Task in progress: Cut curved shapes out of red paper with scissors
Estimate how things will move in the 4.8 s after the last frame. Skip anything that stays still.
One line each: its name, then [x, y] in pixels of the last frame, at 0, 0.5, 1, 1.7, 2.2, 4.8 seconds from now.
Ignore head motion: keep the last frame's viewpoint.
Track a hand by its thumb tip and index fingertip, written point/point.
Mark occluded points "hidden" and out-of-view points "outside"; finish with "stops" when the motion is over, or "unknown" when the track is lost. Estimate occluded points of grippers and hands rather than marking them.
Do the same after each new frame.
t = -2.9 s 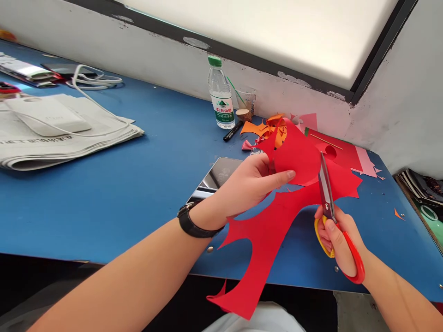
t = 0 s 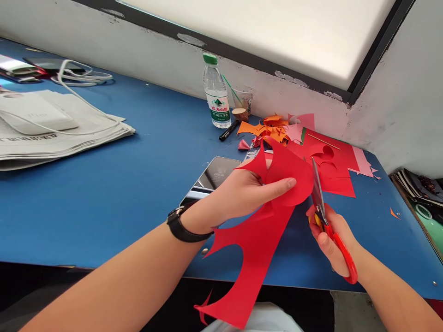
scissors with red and yellow handles: [324, 219] [324, 220] [324, 219] [324, 219] [324, 221] [315, 233]
right hand: [317, 236]/[304, 221] [317, 235]/[305, 223] [318, 233]/[304, 223] [318, 234]/[307, 225] [311, 236]/[307, 227] [299, 240]/[309, 234]

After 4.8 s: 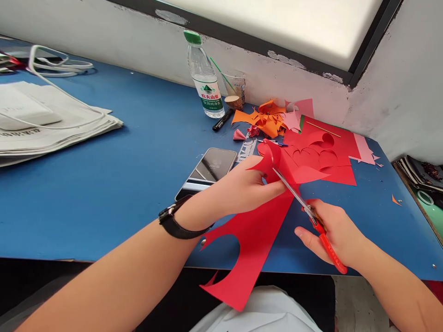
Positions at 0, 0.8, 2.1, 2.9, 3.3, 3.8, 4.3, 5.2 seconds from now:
scissors with red and yellow handles: [314, 221] [318, 212] [313, 199] stops
red paper sheet with curved cutouts: [263, 221] hidden [269, 208] [270, 207] stops
right hand: [298, 229]/[308, 223] [301, 225]/[301, 215] [312, 197]/[298, 202] unknown

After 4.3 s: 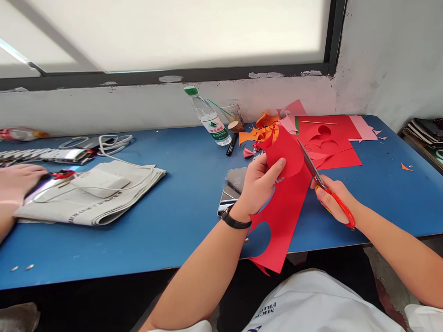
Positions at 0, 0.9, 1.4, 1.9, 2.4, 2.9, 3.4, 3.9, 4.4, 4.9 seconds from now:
left hand: [291, 158]/[286, 164] [287, 157]/[285, 163] [285, 157]/[284, 164] [281, 154]/[282, 157] [279, 152]/[281, 153] [277, 152]/[280, 154] [278, 152]/[280, 154] [276, 151]/[279, 154] [284, 154]/[286, 155] [289, 158]/[288, 161]
right hand: [312, 189]/[313, 193] [312, 190]/[313, 194] [312, 190]/[314, 195] [312, 191]/[314, 195] [311, 192]/[315, 196] [312, 192]/[315, 197] [312, 193]/[314, 197] [313, 192]/[315, 198] [311, 195]/[315, 198] [312, 202]/[315, 198]

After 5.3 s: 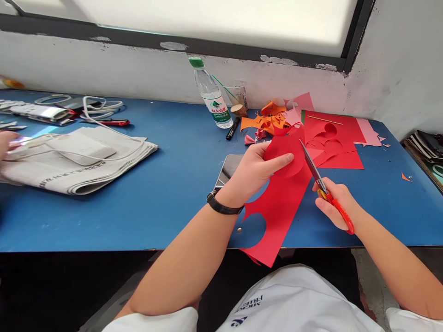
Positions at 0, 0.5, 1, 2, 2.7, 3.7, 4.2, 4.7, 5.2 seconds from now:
scissors with red and yellow handles: [323, 188] [323, 187] [323, 189] [323, 187] [333, 183] [332, 183] [325, 188] stops
left hand: [296, 155]/[295, 154] [296, 153]/[294, 154] [298, 157]/[292, 161] [279, 139]/[268, 133] [300, 153]/[291, 137] [298, 160]/[291, 155] [294, 153]/[295, 152] [300, 158]/[297, 150] [303, 160]/[301, 151]
right hand: [310, 200]/[314, 197] [312, 197]/[314, 195] [311, 200]/[315, 197] [313, 198]/[315, 197] [323, 184]/[319, 188] [319, 186]/[318, 188] [311, 196]/[313, 194] [311, 204]/[313, 196] [312, 206]/[311, 195]

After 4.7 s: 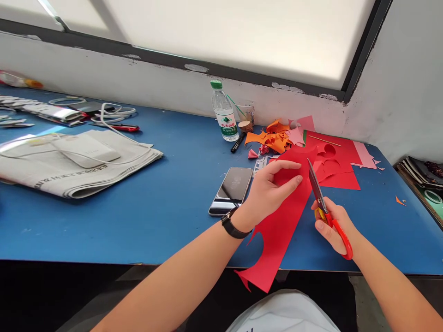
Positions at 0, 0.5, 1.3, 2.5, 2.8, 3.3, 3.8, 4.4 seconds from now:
left hand: [304, 177]/[301, 169] [306, 179]/[304, 170] [302, 183]/[307, 177] [298, 179]/[305, 183] [296, 178]/[300, 187] [294, 178]/[300, 179] [300, 182]/[305, 178] [300, 185]/[306, 179]
right hand: [311, 223]/[312, 215] [313, 225]/[311, 213] [316, 219]/[310, 212] [313, 217]/[309, 213] [316, 217]/[310, 214] [316, 218]/[309, 215] [321, 218]/[309, 215] [319, 222]/[310, 214]

